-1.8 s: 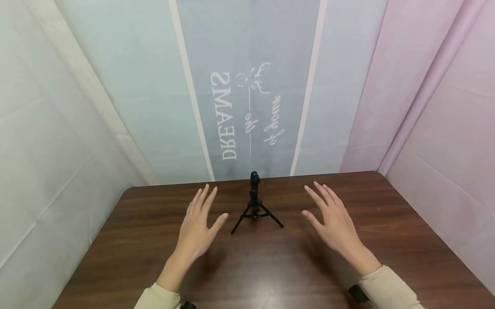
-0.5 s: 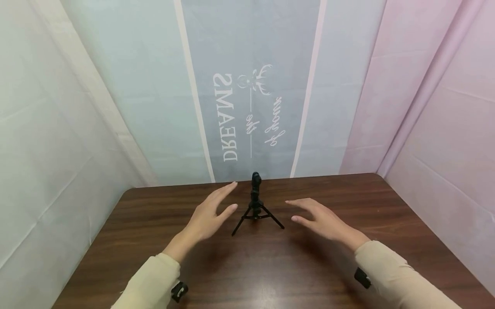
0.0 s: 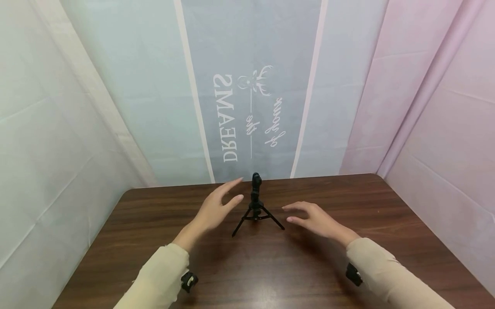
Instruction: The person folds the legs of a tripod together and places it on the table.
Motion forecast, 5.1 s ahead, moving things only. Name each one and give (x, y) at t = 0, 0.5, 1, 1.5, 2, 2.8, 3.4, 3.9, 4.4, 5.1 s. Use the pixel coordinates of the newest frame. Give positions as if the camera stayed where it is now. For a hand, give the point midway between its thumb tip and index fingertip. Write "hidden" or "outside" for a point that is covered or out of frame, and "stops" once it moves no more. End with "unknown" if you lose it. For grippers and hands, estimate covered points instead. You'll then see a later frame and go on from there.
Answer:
left hand: (246, 188) (254, 185) (259, 181) (264, 183) (267, 184) (265, 183) (264, 182) (261, 182) stops
right hand: (289, 215) (285, 215) (282, 222) (282, 228) (283, 230) (282, 231) (279, 230) (275, 229) stops

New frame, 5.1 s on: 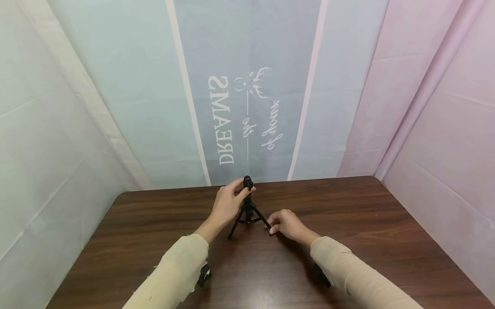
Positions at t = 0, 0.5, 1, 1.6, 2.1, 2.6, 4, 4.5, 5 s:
small black tripod: (247, 206) (246, 205) (246, 203) (243, 202) (243, 201) (252, 204) (234, 197) (239, 208) (242, 215)
left hand: (256, 186) (255, 185) (253, 183) (250, 182) (248, 181) (265, 184) (215, 191) (219, 211) (223, 222)
right hand: (271, 233) (269, 232) (266, 230) (259, 227) (255, 226) (243, 221) (269, 208) (277, 210) (279, 215)

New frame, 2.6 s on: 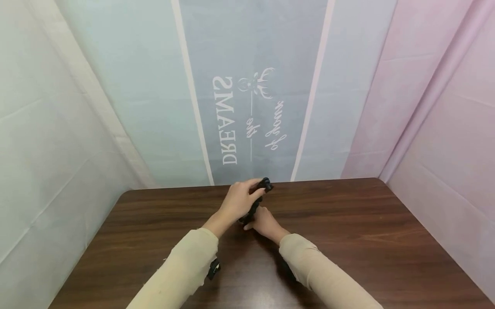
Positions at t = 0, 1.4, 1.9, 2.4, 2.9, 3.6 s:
small black tripod: (255, 204) (237, 198) (242, 208) (245, 216) (247, 219) (247, 222)
left hand: (269, 185) (218, 191) (222, 211) (226, 222) (227, 224) (227, 226)
right hand: (245, 221) (271, 209) (280, 211) (281, 216) (281, 220) (282, 220)

